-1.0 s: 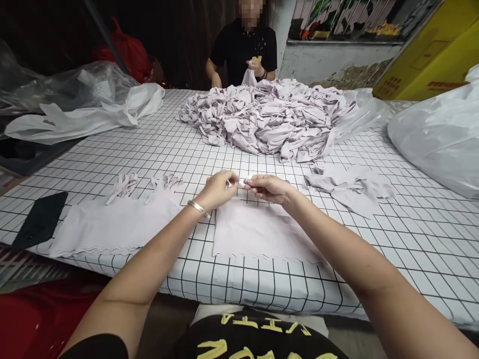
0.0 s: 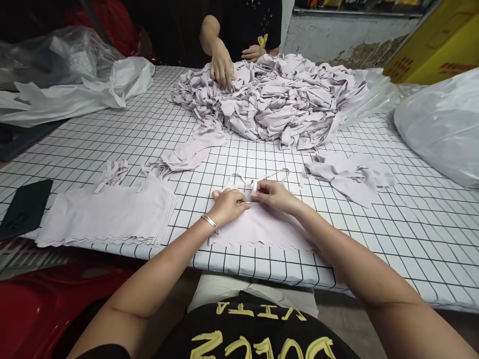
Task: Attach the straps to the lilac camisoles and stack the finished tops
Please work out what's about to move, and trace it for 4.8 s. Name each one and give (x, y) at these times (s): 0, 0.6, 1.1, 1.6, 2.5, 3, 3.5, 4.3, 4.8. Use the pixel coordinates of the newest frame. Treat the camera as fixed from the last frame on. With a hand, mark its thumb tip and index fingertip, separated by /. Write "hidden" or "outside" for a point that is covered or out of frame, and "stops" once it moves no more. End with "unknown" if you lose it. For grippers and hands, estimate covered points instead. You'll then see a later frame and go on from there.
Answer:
left hand: (252, 205)/(246, 208) (251, 204)/(246, 209) (251, 206)/(246, 209) (249, 205)/(245, 209) (229, 252)/(236, 229) (289, 262)/(295, 233) (308, 264)/(315, 235) (297, 185)/(309, 189) (286, 211)/(276, 205)
right hand: (251, 196)/(260, 197) (252, 201)/(258, 202) (247, 198)/(256, 199) (250, 201)/(259, 203) (244, 166)/(243, 165) (302, 182)/(306, 188) (288, 146)/(287, 149) (309, 219)/(302, 206) (308, 198)/(308, 195)

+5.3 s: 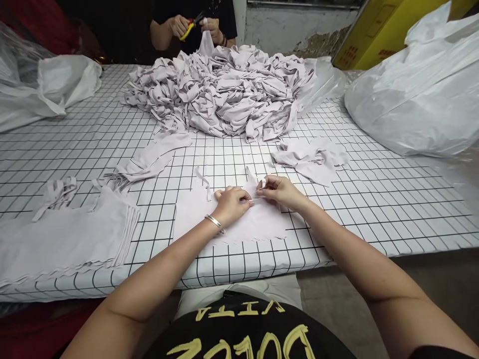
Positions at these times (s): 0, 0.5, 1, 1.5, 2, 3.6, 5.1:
lilac camisole with thin straps: (234, 219) (233, 220) (232, 220) (229, 220) (232, 221) (21, 147) (37, 244)
left hand: (254, 202)/(251, 203) (253, 203)/(250, 204) (252, 203)/(247, 204) (251, 205)/(245, 198) (253, 202)/(248, 203) outside (153, 137)/(153, 136)
right hand: (258, 193)/(261, 190) (257, 200)/(258, 200) (252, 200)/(255, 198) (250, 196)/(257, 193) (249, 183)/(254, 174) unknown

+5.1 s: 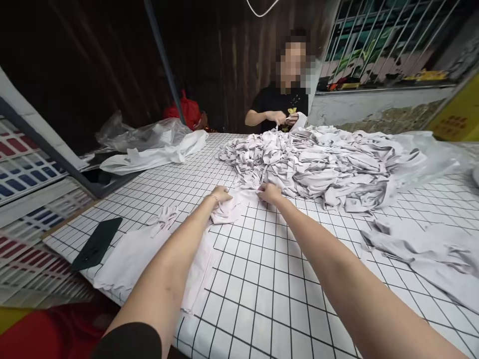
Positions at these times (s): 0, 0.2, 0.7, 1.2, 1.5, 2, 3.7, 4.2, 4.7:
lilac camisole with thin straps: (236, 203) (245, 199) (294, 202) (326, 203) (319, 294) (315, 290) (327, 287) (319, 182) (321, 296)
left hand: (239, 190)/(238, 188) (252, 187)/(246, 183) (254, 184)/(262, 181) (273, 187)/(275, 182) (276, 289)/(271, 277) (290, 259)/(279, 250) (277, 253)/(276, 249) unknown
right hand: (259, 196)/(258, 191) (267, 194)/(264, 175) (344, 192)/(342, 186) (408, 220)/(420, 215) (421, 352)/(403, 323) (374, 298)/(370, 294) (420, 306)/(426, 308) (292, 231)/(290, 224) outside

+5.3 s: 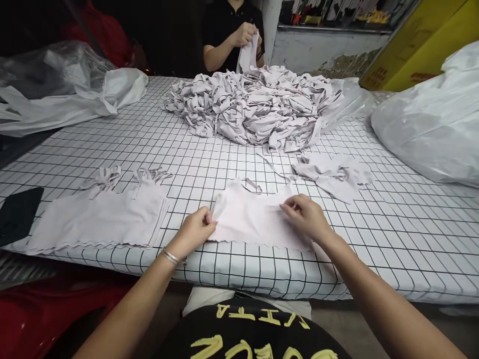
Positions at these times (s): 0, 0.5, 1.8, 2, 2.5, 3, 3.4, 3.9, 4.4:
lilac camisole with thin straps: (256, 217) (249, 219) (241, 218) stops
left hand: (215, 221)/(210, 223) (238, 241)/(226, 208) (232, 180)/(240, 179) (233, 173)/(239, 175) (233, 181)/(230, 186) (236, 179)/(233, 178) (231, 195)/(229, 196) (229, 205)/(226, 205) (229, 203)/(226, 204)
right hand: (281, 206)/(284, 209) (224, 187)/(233, 184) (242, 225)/(241, 219) (243, 231)/(244, 233) (238, 168)/(241, 167) (236, 175)/(240, 175) (236, 175)/(241, 176) (226, 191)/(230, 191) (222, 197)/(225, 198)

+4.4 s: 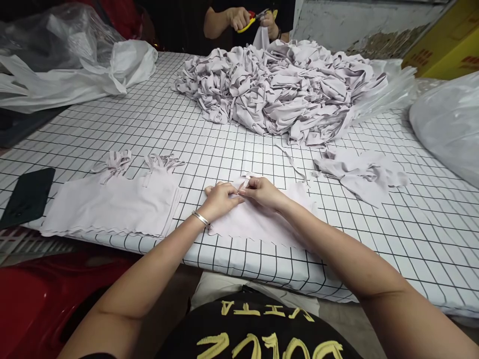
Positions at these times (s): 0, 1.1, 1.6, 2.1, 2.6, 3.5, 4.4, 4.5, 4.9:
lilac camisole with thin straps: (260, 217) (265, 217) (262, 213) (263, 213) (270, 214) (272, 218) (267, 220) stops
left hand: (245, 198)/(242, 199) (243, 223)/(247, 205) (301, 237)/(302, 221) (311, 249)/(319, 234) (326, 211)/(328, 221) (298, 198)/(287, 199) (287, 209)/(279, 210) (286, 208)/(278, 210) (288, 209)/(274, 212)
right hand: (239, 191)/(241, 193) (233, 157)/(233, 158) (306, 175)/(321, 178) (302, 158)/(304, 158) (326, 131)/(328, 121) (321, 192)/(319, 194) (282, 201)/(290, 204) stops

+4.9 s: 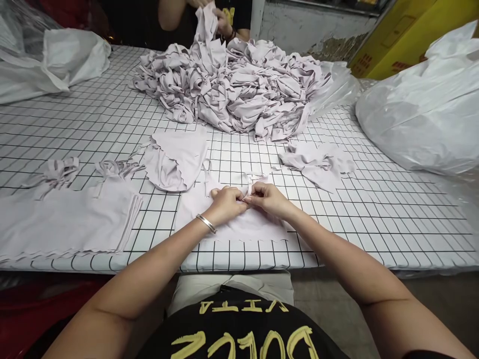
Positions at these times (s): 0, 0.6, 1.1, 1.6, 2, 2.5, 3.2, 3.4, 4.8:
lilac camisole with thin straps: (232, 217) (233, 218) (236, 213) (243, 214) (243, 239) (5, 127) (51, 225) (75, 223) (75, 220)
left hand: (253, 204)/(241, 208) (251, 205)/(245, 207) (248, 203)/(244, 199) (193, 211)/(183, 218) (171, 217)/(171, 208) outside outside (45, 220)/(25, 203) outside
right hand: (245, 199)/(255, 200) (253, 202)/(257, 204) (243, 161)/(250, 163) (284, 207)/(293, 215) (281, 208)/(282, 201) (109, 135)/(101, 126) (104, 212)/(116, 201) (66, 181)/(84, 175) (117, 207)/(129, 200)

